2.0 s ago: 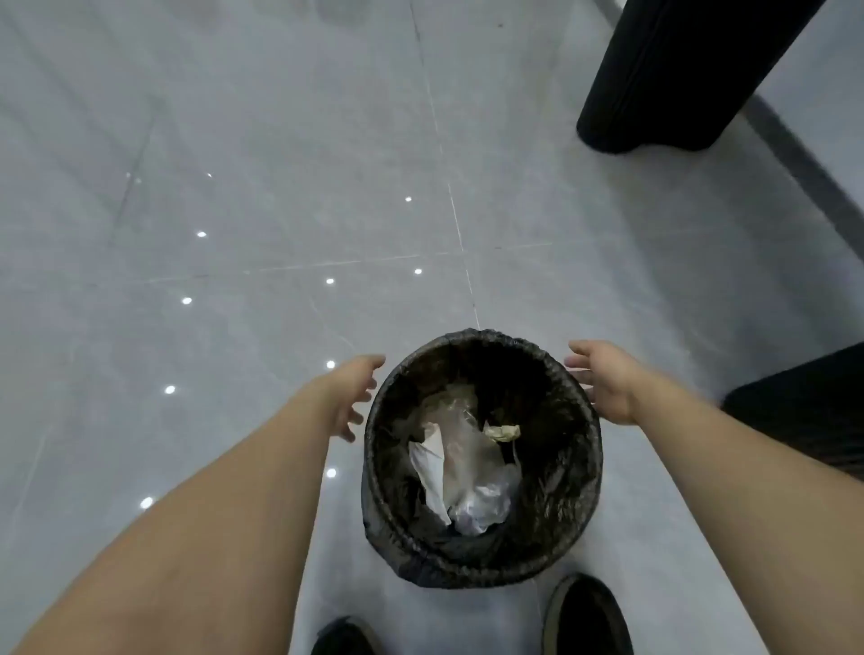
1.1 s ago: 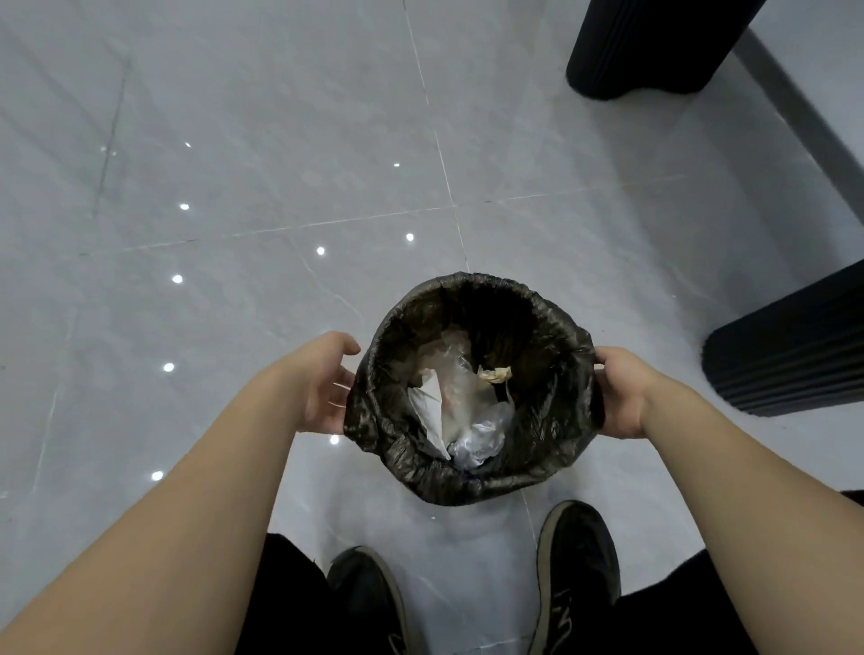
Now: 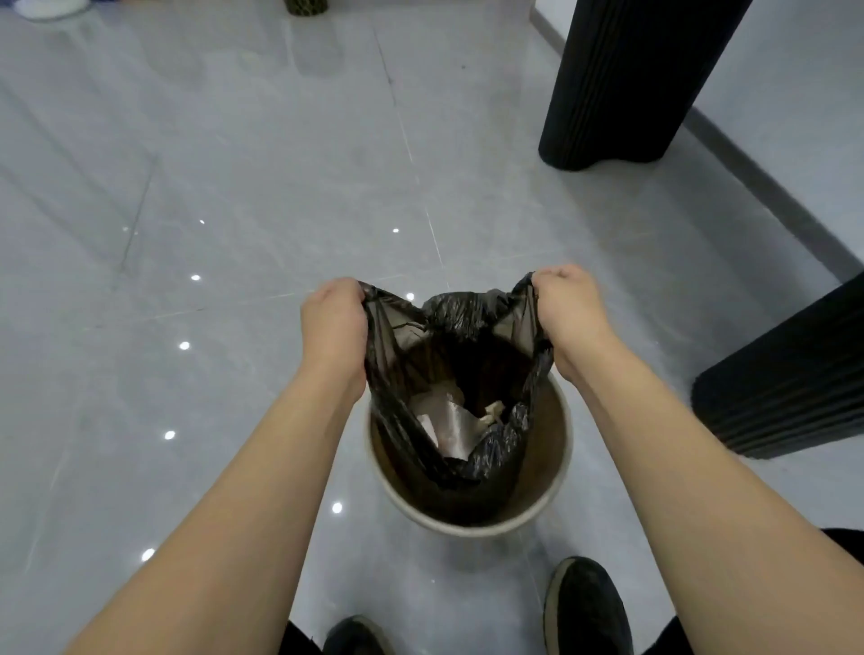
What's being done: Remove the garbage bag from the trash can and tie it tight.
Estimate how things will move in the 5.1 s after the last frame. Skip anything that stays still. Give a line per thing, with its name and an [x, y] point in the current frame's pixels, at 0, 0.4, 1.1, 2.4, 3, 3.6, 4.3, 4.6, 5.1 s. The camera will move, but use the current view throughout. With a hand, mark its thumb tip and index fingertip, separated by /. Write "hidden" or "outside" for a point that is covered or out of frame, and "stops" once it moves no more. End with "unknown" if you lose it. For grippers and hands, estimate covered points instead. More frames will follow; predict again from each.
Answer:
translucent black garbage bag with paper scraps: [456, 398] [452, 337] [475, 162] [515, 287] [509, 306] [508, 317] [535, 317] [547, 313] [552, 312]
left hand: [363, 305]/[372, 294] [303, 166]/[308, 158] [334, 39]/[324, 28] [480, 276]/[484, 276] [453, 290]/[453, 294] [441, 294]/[442, 306] [502, 295]/[504, 303] [495, 293]/[497, 295] [512, 285]/[508, 280]
right hand: [536, 286]/[530, 279] [552, 122]/[557, 118] outside [563, 282]/[573, 206] [548, 315]/[588, 323] [568, 301]/[580, 311] [607, 291]/[611, 300] [609, 281]/[601, 268] [565, 296]/[568, 264]

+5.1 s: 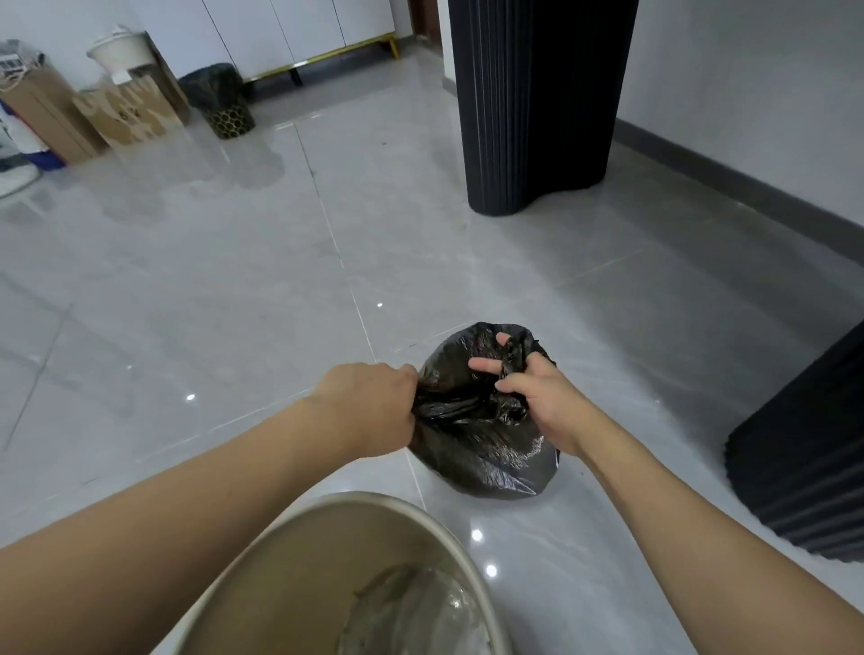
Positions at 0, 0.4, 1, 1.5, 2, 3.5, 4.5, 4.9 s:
translucent black garbage bag with paper scraps: [483, 416] [468, 427] [456, 453] [471, 457] [456, 464] [455, 465] [464, 461] [445, 450]
left hand: [405, 398]/[398, 393] [381, 374]/[376, 381] [395, 370]/[401, 375] [398, 403]/[410, 403] [403, 399]/[414, 402] [429, 397]/[432, 380] [450, 393]/[441, 425] [340, 422]/[337, 439]
right hand: [499, 386]/[495, 340] [482, 413]/[483, 410] [461, 431]/[468, 424] [470, 406]/[469, 406] [460, 413]/[464, 403] [463, 409]/[449, 427] [465, 373]/[462, 405] [479, 397]/[503, 402]

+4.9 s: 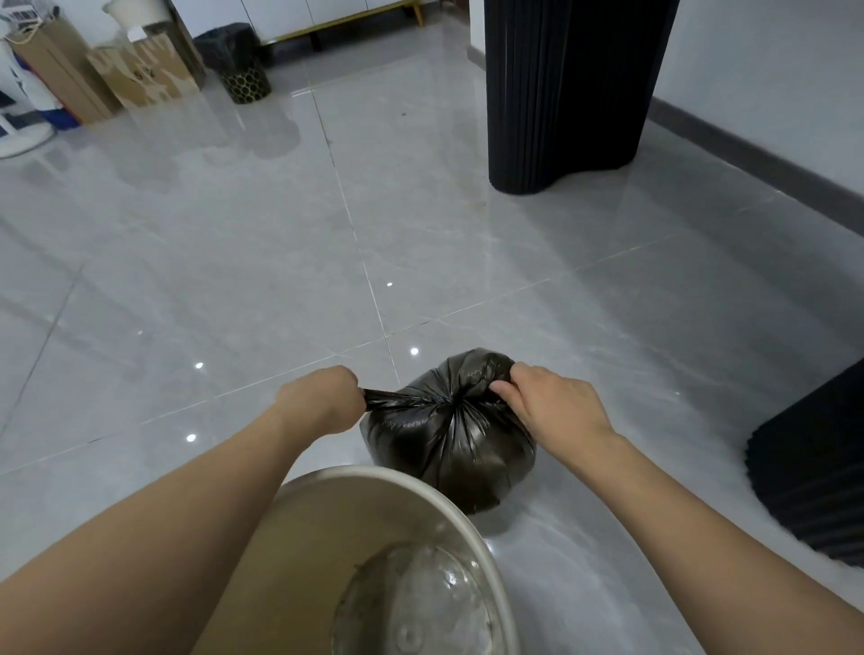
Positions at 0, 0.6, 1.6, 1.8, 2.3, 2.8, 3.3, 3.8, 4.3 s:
translucent black garbage bag with paper scraps: [455, 429] [474, 419] [460, 442] [457, 448] [436, 439] [450, 437] [457, 433] [459, 427] [461, 427]
left hand: [348, 394]/[343, 411] [405, 385]/[392, 400] [436, 372]/[431, 393] [435, 370]/[424, 389] [419, 363]/[429, 382] [444, 394]/[442, 358] [431, 377]/[442, 363] [456, 389]/[455, 389] [451, 386]/[451, 387]
right hand: [493, 376]/[517, 384] [511, 345]/[503, 355] [476, 419]/[450, 399] [439, 418]/[443, 421] [456, 397]/[452, 390] [464, 373]/[460, 371] [474, 382]/[484, 397] [482, 381]/[472, 392] [486, 391]/[470, 388]

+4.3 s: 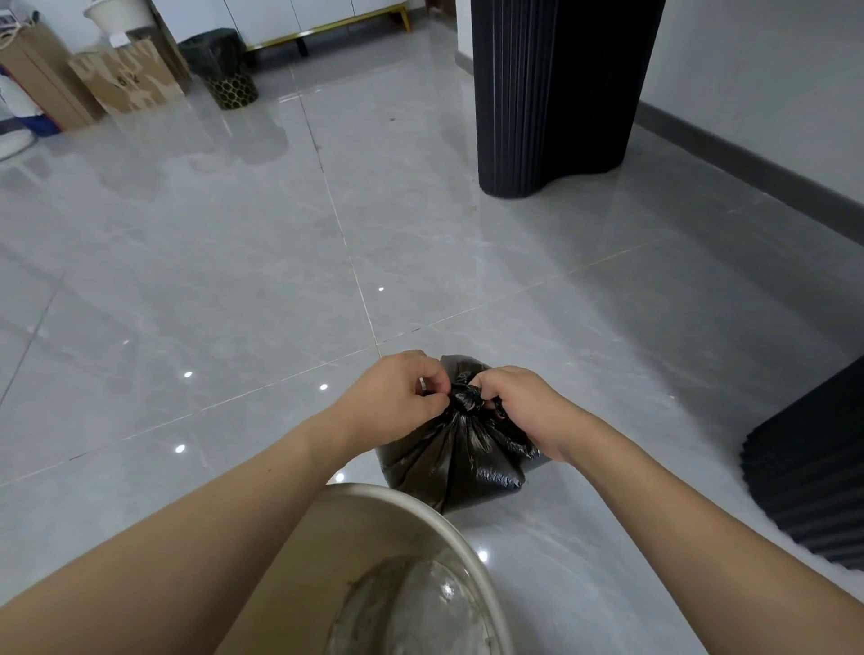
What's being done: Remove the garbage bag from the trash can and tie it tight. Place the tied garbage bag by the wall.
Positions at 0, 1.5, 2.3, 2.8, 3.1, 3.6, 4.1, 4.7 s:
translucent black garbage bag with paper scraps: [456, 439] [366, 295] hidden hidden hidden hidden hidden outside
left hand: [445, 396]/[445, 398] [272, 228]/[283, 252] unknown
right hand: [481, 401]/[464, 398] [429, 222]/[430, 252] unknown

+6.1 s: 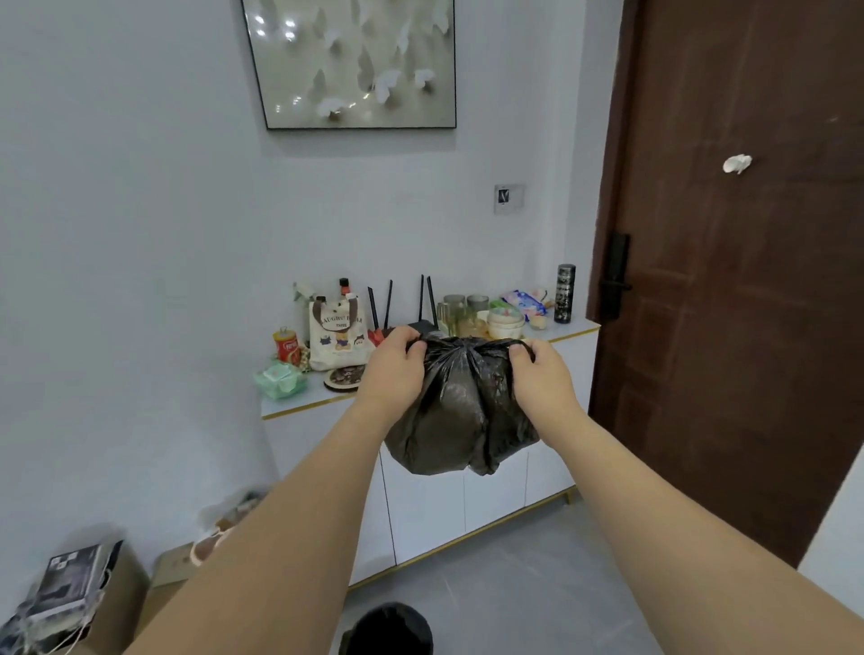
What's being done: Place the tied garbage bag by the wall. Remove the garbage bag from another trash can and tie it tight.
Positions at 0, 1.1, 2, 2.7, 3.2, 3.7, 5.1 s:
translucent black garbage bag with paper scraps: [460, 405] outside outside outside outside outside hidden
left hand: [418, 340]/[424, 341] outside outside outside outside outside [426, 389]/[411, 375]
right hand: [518, 341]/[509, 347] outside outside outside outside outside [498, 396]/[497, 374]

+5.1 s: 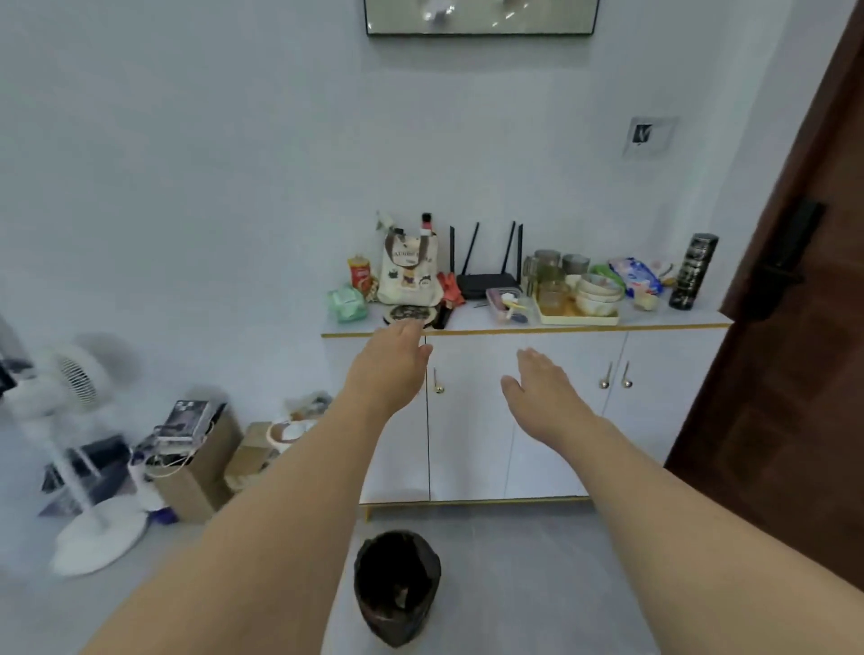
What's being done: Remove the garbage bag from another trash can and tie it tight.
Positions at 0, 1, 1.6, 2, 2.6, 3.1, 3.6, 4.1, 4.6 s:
dark black garbage bag: [397, 585] [397, 585] [397, 585] [397, 585] [394, 583] [393, 572] [388, 562] [388, 594] [387, 584]
left hand: [425, 344]/[418, 325] [350, 498]/[349, 494] [352, 603]/[353, 611] [359, 619]/[368, 621] [359, 616]/[364, 616] [362, 564]/[364, 566] [348, 553]/[342, 562] [357, 591]/[353, 593] [350, 568]/[344, 560]
right hand: [508, 374]/[522, 347] [427, 510]/[434, 510] [438, 598]/[439, 604] [422, 622]/[421, 626] [427, 620]/[424, 622] [425, 568]/[422, 567] [429, 547]/[425, 548] [416, 590]/[424, 588] [419, 559]/[423, 570]

